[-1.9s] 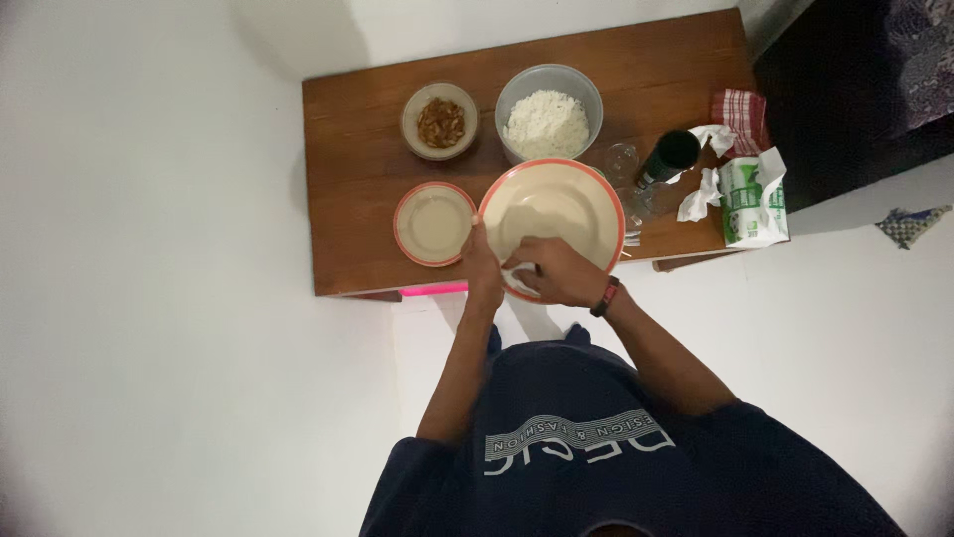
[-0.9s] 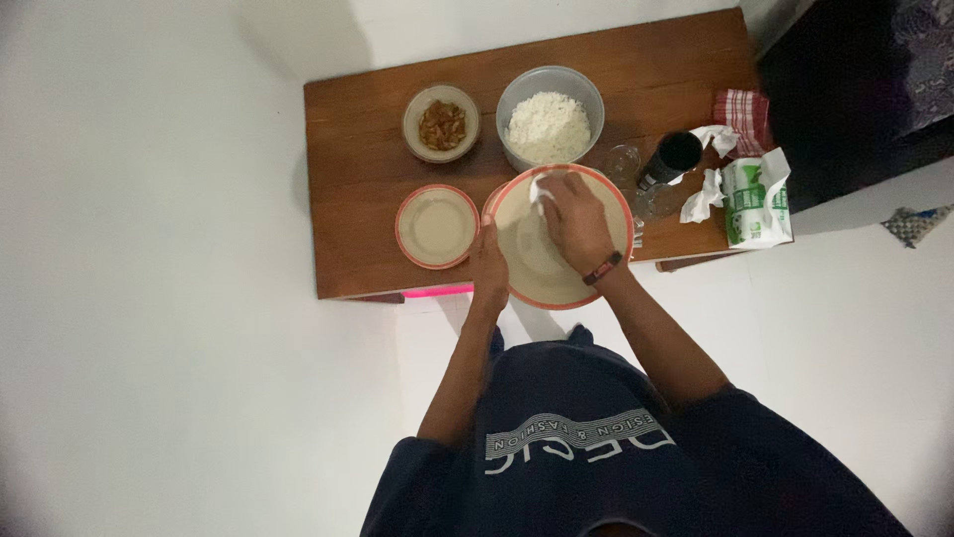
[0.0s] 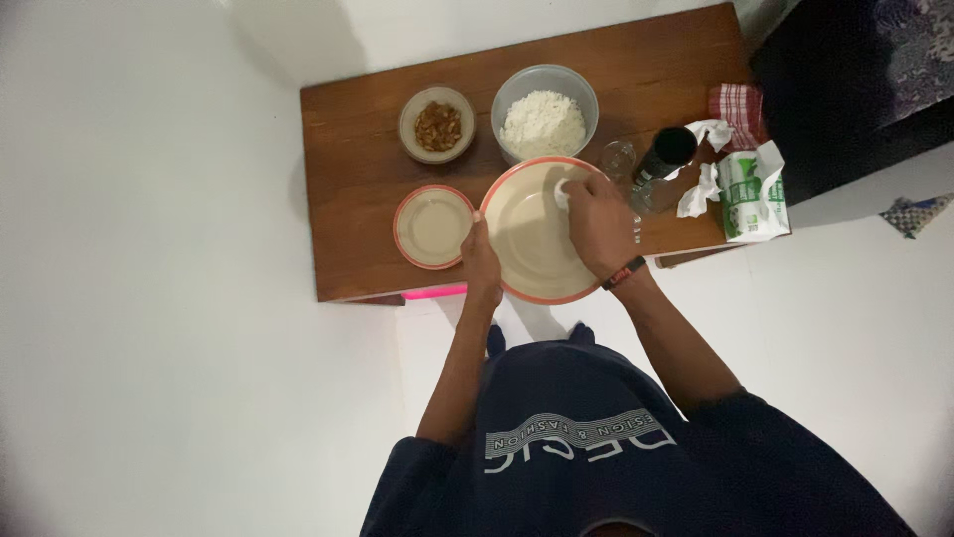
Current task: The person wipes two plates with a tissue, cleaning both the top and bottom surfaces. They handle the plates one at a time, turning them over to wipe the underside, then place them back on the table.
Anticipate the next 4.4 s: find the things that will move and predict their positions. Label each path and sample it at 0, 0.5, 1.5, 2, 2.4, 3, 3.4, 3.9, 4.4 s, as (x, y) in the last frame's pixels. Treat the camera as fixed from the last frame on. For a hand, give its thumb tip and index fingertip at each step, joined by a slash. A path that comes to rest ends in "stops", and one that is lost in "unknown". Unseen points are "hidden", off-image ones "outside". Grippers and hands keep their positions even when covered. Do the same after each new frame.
large cream plate with orange rim: (553, 230) (548, 222) (547, 221) (548, 222) (551, 224) (548, 225) (543, 227) (564, 230) (571, 238)
crumpled white tissue: (562, 192) (541, 222) (526, 231) (530, 243) (532, 229) (511, 257) (552, 198) (511, 210) (515, 194)
left hand: (474, 214)/(499, 211) (469, 210)/(496, 209) (468, 211)/(492, 213) (469, 211)/(496, 207) (470, 212)/(495, 210) (469, 213)/(495, 214) (467, 215)/(491, 211) (485, 211)/(504, 208) (494, 217)/(510, 214)
right hand: (575, 202)/(565, 186) (554, 226)/(549, 207) (532, 255)/(523, 230) (551, 239)/(536, 231) (537, 244)/(537, 227) (516, 261)/(507, 251) (564, 210)/(554, 190) (524, 218)/(510, 196) (524, 205)/(519, 189)

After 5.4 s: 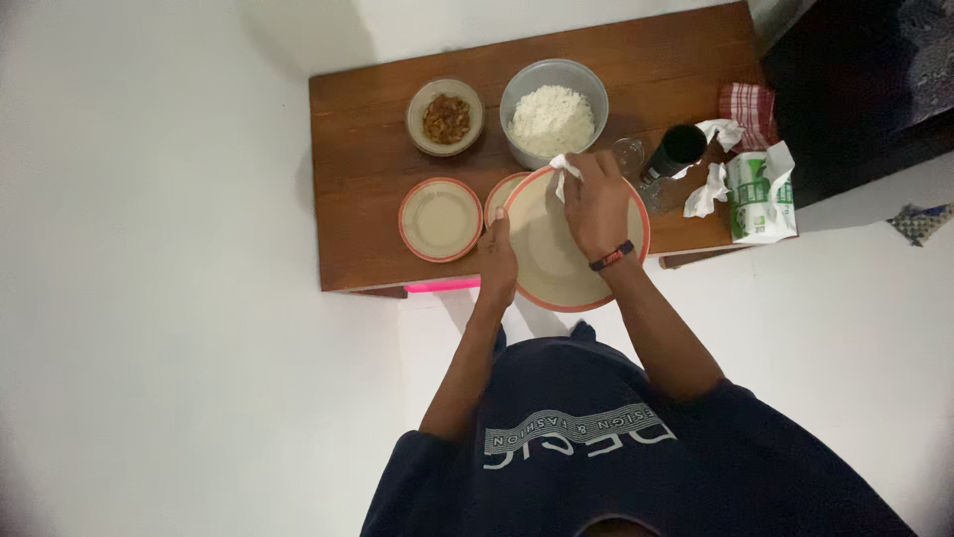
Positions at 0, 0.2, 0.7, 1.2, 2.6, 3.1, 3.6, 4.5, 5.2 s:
large cream plate with orange rim: (575, 237) (579, 233) (581, 235) (557, 220) (559, 226) (546, 213) (568, 218) (568, 213) (558, 203)
crumpled white tissue: (562, 167) (518, 201) (530, 192) (523, 266) (580, 172) (574, 237) (519, 218) (533, 190) (536, 231)
left hand: (500, 211)/(525, 217) (500, 210)/(509, 204) (506, 213)/(526, 216) (476, 212)/(503, 214) (478, 216)/(491, 218) (467, 205)/(496, 202) (487, 205)/(515, 206) (489, 194)/(514, 194) (476, 188)/(505, 188)
right hand: (573, 177)/(569, 157) (535, 208)/(526, 189) (536, 200)/(526, 188) (521, 269)/(519, 256) (590, 185)/(582, 168) (579, 243)/(576, 235) (537, 223)/(522, 212) (544, 206)/(537, 190) (545, 242)/(538, 228)

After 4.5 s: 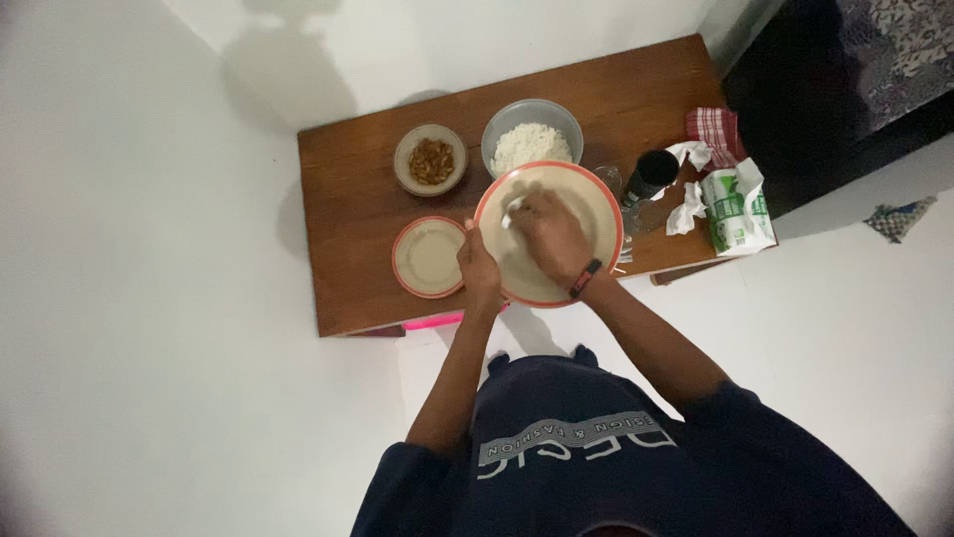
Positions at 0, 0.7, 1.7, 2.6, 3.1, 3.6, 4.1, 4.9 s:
crumpled white tissue: (510, 215) (515, 253) (509, 185) (492, 195) (516, 271) (543, 186) (565, 247) (505, 216)
right hand: (522, 229)/(513, 215) (525, 263)/(517, 251) (527, 196)/(512, 181) (506, 207)/(495, 190) (527, 273)/(510, 264) (562, 197)/(543, 186) (579, 253)/(569, 245) (514, 228)/(508, 216)

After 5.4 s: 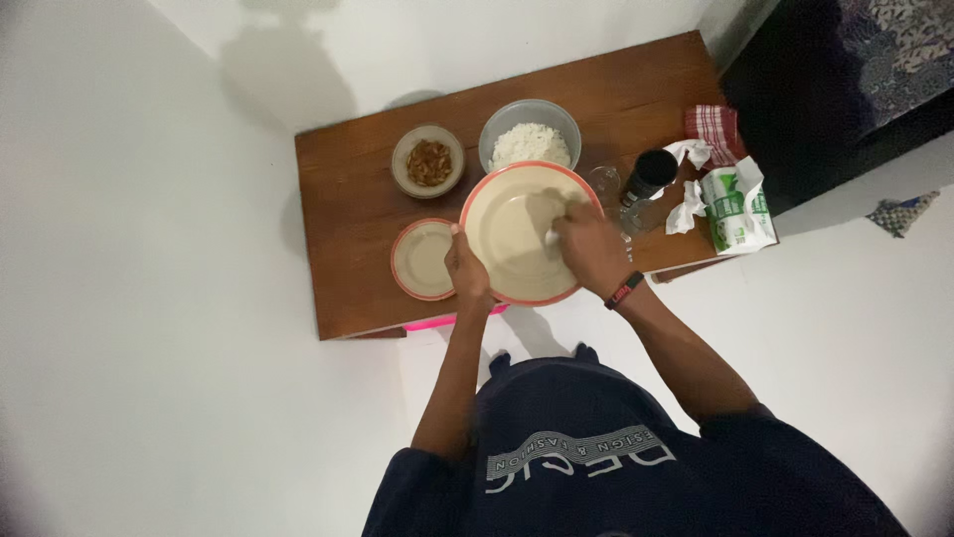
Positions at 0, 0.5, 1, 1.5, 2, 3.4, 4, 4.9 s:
large cream plate with orange rim: (531, 233) (544, 240) (545, 240) (537, 238) (552, 239) (514, 221) (516, 201) (537, 211)
crumpled white tissue: (552, 236) (500, 262) (541, 215) (501, 292) (494, 199) (531, 268) (602, 212) (524, 161)
left hand: (454, 227)/(483, 224) (463, 228)/(494, 229) (464, 229)/(494, 232) (455, 228)/(483, 225) (471, 229)/(499, 226) (439, 216)/(464, 217) (442, 212)/(456, 194) (473, 212)/(489, 213)
right hand: (562, 239)/(556, 230) (514, 272)/(503, 257) (552, 224)/(546, 215) (515, 286)/(503, 280) (506, 209)/(499, 192) (553, 262)/(529, 260) (567, 223)/(560, 209) (535, 196)/(526, 159)

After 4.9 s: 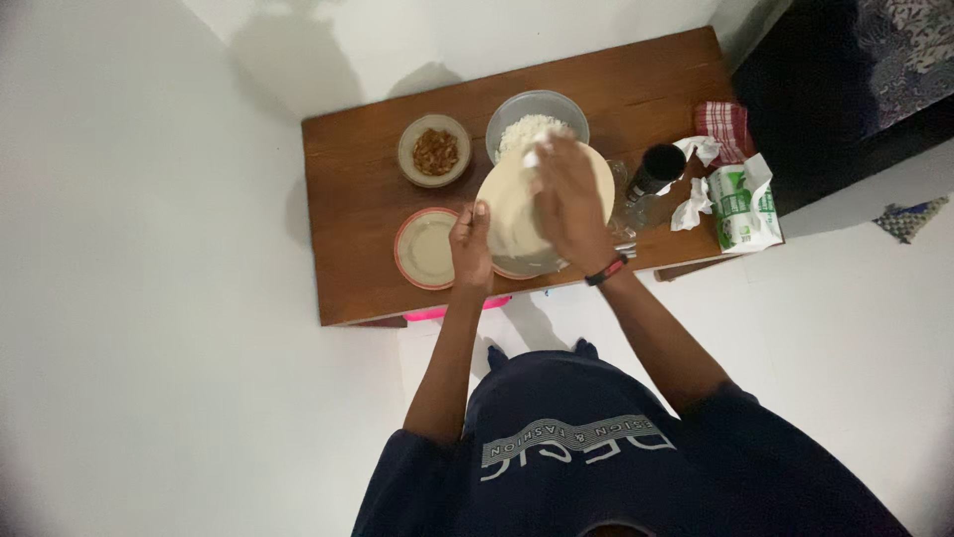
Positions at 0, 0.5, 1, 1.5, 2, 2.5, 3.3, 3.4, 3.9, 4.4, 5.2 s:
large cream plate with orange rim: (544, 204) (541, 204) (545, 207) (544, 205) (530, 200) (528, 198) (531, 203) (542, 208) (531, 202) (557, 222) (551, 211)
crumpled white tissue: (534, 154) (541, 148) (508, 168) (494, 184) (560, 147) (563, 188) (549, 188) (544, 187) (544, 204) (501, 187) (510, 178)
left hand: (481, 204)/(496, 205) (479, 208)/(495, 213) (484, 208)/(499, 207) (485, 200)/(500, 207) (463, 205)/(480, 197) (458, 205)/(475, 193) (466, 207)/(481, 200) (476, 208)/(492, 202) (462, 207)/(480, 198) (495, 208)/(511, 218) (486, 208)/(501, 216)
right hand: (543, 189)/(536, 151) (552, 188)/(549, 139) (520, 209)/(508, 167) (511, 213)/(499, 178) (572, 172)/(562, 141) (567, 223)/(569, 183) (551, 215)/(544, 194) (548, 211)/(540, 189) (547, 225)/(540, 206) (510, 222)/(495, 196) (523, 207)/(509, 169)

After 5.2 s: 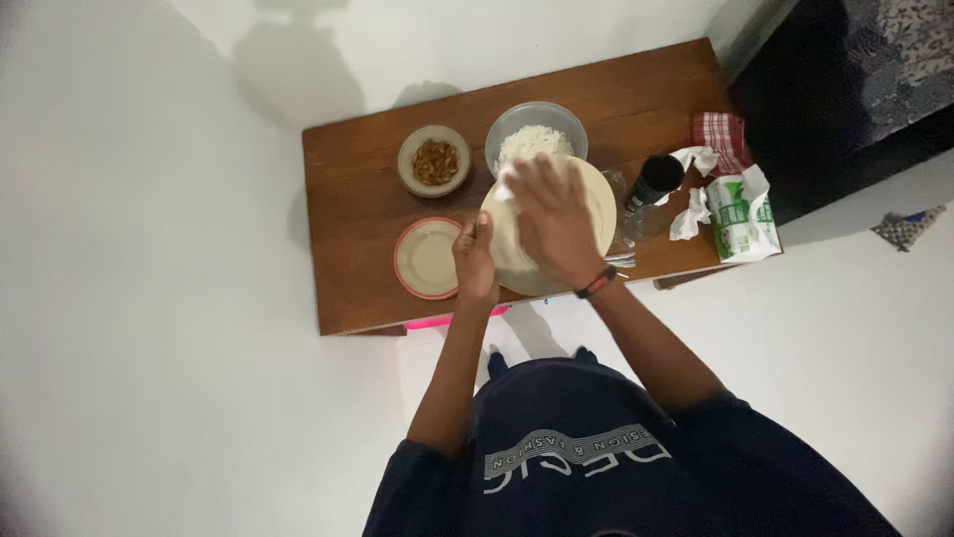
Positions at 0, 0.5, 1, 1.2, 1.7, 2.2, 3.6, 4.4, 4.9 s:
large cream plate with orange rim: (547, 216) (510, 207) (514, 206) (525, 212) (537, 231) (511, 211) (538, 204) (532, 207) (546, 213)
crumpled white tissue: (505, 183) (567, 183) (501, 250) (480, 243) (509, 175) (550, 195) (503, 207) (496, 218) (492, 183)
left hand: (482, 213)/(497, 221) (442, 219)/(462, 204) (446, 221)/(461, 209) (459, 219)/(472, 209) (470, 227)/(484, 223) (443, 224)/(460, 210) (469, 208)/(484, 204) (465, 212)/(479, 205) (480, 211)/(494, 210)
right hand: (519, 212)/(505, 175) (569, 213)/(572, 175) (536, 274)/(504, 244) (502, 271)/(481, 240) (525, 197)/(512, 170) (560, 224)/(553, 190) (516, 224)/(507, 208) (516, 238)/(503, 218) (510, 210)/(499, 183)

